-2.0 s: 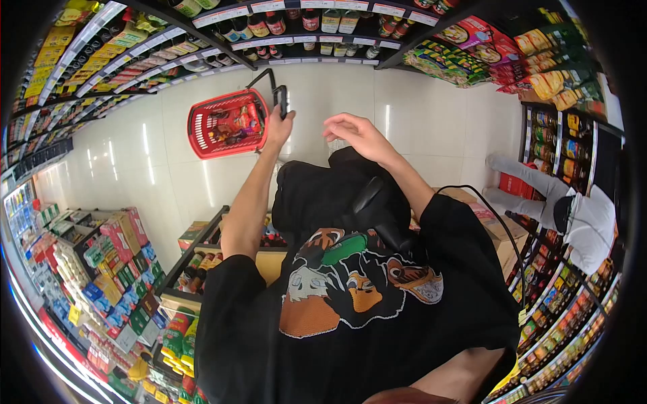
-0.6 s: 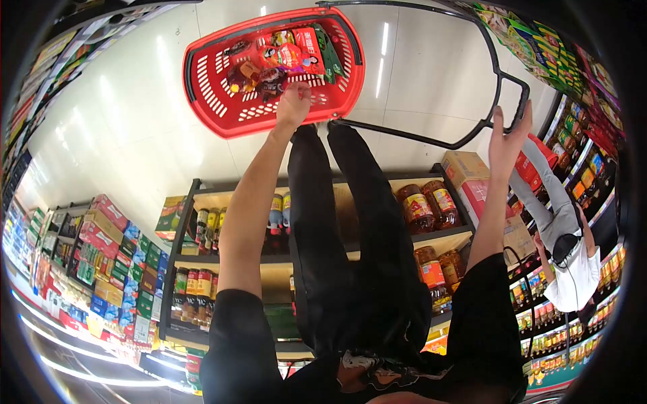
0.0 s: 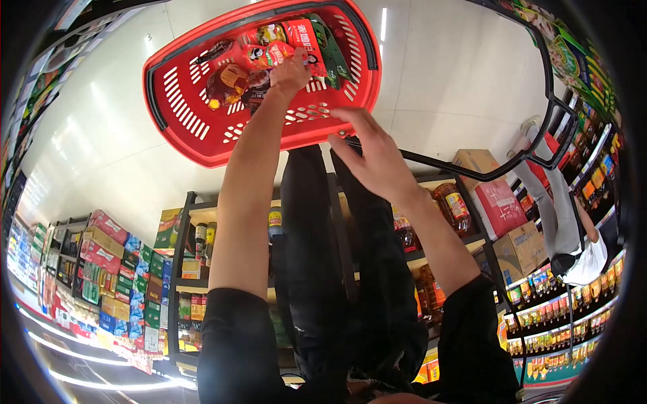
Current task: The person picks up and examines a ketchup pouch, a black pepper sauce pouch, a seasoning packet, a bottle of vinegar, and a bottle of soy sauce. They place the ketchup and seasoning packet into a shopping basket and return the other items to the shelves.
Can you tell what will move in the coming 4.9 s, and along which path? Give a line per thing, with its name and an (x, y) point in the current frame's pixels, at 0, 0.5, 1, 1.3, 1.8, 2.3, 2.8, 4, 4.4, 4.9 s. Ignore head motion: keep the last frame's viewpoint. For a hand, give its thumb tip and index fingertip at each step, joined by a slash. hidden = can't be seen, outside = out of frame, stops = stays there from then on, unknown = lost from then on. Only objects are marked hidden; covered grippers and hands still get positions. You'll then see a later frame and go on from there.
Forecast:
red ketchup pouch: (271, 55) (261, 60) (276, 85) (278, 85) (281, 88) (282, 94) (264, 221) hidden hidden hidden
red ketchup pouch: hidden hidden hidden hidden hidden (343, 54) (398, 179) hidden hidden hidden
left hand: (309, 66)/(303, 53) (282, 80)/(273, 82) (294, 101)/(284, 104) (296, 113)/(289, 113) (300, 112)/(292, 111) (301, 114)/(293, 114) (272, 236)/(287, 249) unknown
right hand: (335, 137)/(339, 112) (326, 50)/(345, 29) (323, 43)/(343, 24) (319, 50)/(346, 32) (315, 50)/(327, 37) (351, 71)/(350, 59) (411, 224)/(412, 184) unknown

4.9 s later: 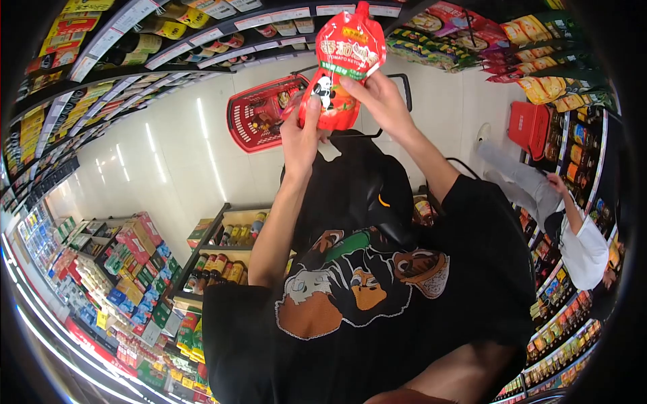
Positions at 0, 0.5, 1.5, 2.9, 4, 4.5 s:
red ketchup pouch: (301, 107) (315, 110) (310, 96) (319, 100) (327, 101) (336, 13)
red ketchup pouch: (344, 69) (344, 39) outside hidden hidden hidden
left hand: (314, 99)/(322, 105) (305, 82)/(322, 95) (308, 91)/(326, 98) (312, 84)/(329, 91) (324, 85)/(320, 74) (324, 21)/(331, 8)
right hand: (346, 81)/(341, 67) (347, 45)/(343, 35) outside outside (324, 105)/(310, 142) (363, 12)/(333, 21)

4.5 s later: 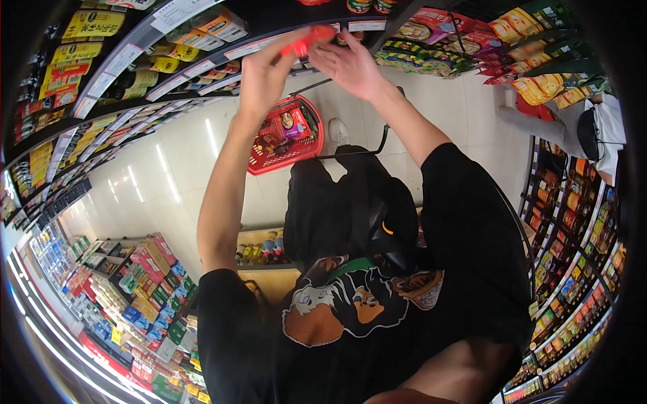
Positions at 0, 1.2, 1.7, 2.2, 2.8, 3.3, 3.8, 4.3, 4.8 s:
red ketchup pouch: (309, 41) (314, 3) outside (316, 1) outside (324, 8) (324, 8) (324, 8) hidden
left hand: (300, 50)/(306, 35) (321, 2)/outside outside (330, 13)/outside (317, 4)/outside (306, 25)/(296, 15) (303, 187)/(306, 186) (283, 173)/(278, 168) (285, 158)/(280, 153)
right hand: (344, 32)/(316, 45) (338, 17)/(324, 22) (338, 14)/(323, 16) (344, 23)/(328, 26) (358, 39)/(346, 40) (358, 49)/(346, 51) (312, 115)/(304, 123) (282, 142)/(280, 146) (279, 151)/(277, 152)

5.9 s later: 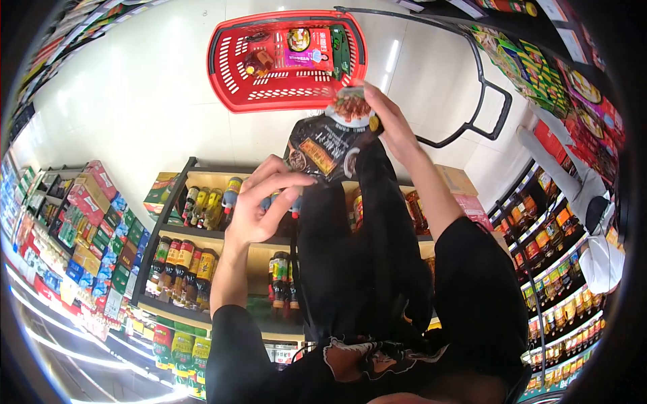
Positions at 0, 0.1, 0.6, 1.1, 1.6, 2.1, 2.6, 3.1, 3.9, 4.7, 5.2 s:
black pepper sauce pouch: (330, 139) (327, 153) (321, 104) (334, 118) (340, 128) (338, 103) (347, 106) (357, 107) (350, 215) (387, 235) (384, 219)
black pepper sauce pouch: (257, 36) (257, 36) (257, 36) (257, 36) (257, 36) (257, 36) (257, 36) (265, 40) outside outside hidden
left hand: (294, 188)/(303, 176) (282, 210)/(294, 200) (255, 87)/(274, 77) (302, 96)/(314, 99) (308, 104)/(321, 112) (302, 92)/(309, 87) (248, 46)/(240, 35) (262, 48)/(254, 50) outside/(146, 384) unknown
right hand: (368, 91)/(356, 84) (360, 107)/(339, 104) (357, 157)/(356, 125) (344, 148)/(335, 135) (339, 115)/(337, 119) (331, 109)/(335, 105) (344, 105)/(331, 88) (360, 112)/(344, 93) (349, 392)/(344, 359) outside/(381, 397) outside

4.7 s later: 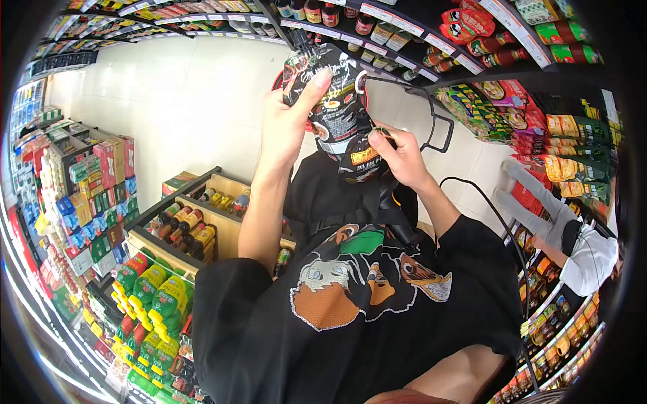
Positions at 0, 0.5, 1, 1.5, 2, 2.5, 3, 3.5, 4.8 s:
black pepper sauce pouch: (364, 162) (364, 134) (386, 158) (386, 126) (395, 141) (398, 143) (396, 138) (450, 99) (453, 109)
black pepper sauce pouch: (329, 96) (353, 53) (287, 81) (309, 101) (351, 127) (361, 128) (397, 104) (460, 70) (452, 5)
left hand: (324, 77)/(330, 81) (329, 86)/(338, 80) (299, 91)/(316, 96) (322, 128)/(314, 142) (342, 117)/(374, 139) (314, 119)/(359, 134) (374, 113)/(371, 97) (434, 69)/(430, 66) (430, 1)/outside
right hand: (369, 136)/(359, 134) (379, 113)/(364, 108) (413, 139)/(374, 119) (401, 85)/(372, 81) (406, 101)/(382, 111) (410, 102)/(388, 112) (406, 118)/(395, 130) (455, 93)/(439, 94) (464, 103)/(448, 105)

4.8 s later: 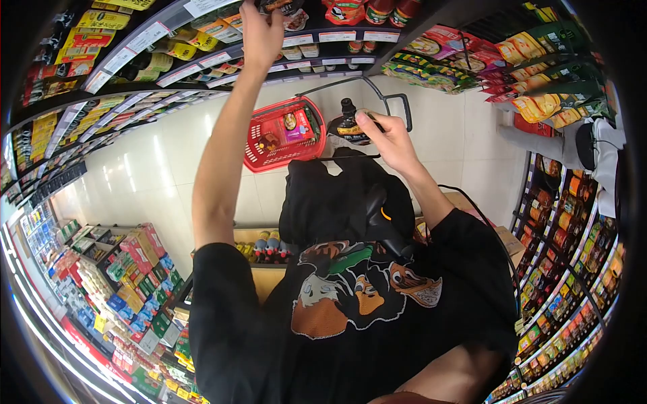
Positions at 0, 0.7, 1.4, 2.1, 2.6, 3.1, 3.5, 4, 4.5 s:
black pepper sauce pouch: (351, 127) (345, 99) (332, 115) (335, 121) (349, 135) (331, 74) (332, 45) (316, 22) (327, 18)
left hand: (278, 15)/outside (359, 132)/(352, 117) (336, 142)/(339, 135) (312, 140)/(330, 144) (332, 160)/(323, 144) (312, 88)/(310, 84) (308, 52)/(305, 39) (279, 2)/outside outside/(279, 2)
right hand: (357, 117)/(348, 123) (357, 55)/(337, 66) (345, 109)/(335, 123) (358, 103)/(342, 130) (360, 111)/(350, 109) (338, 69)/(346, 64) (334, 40)/(349, 37) (318, 11)/(334, 15) (323, 0)/(335, 17)

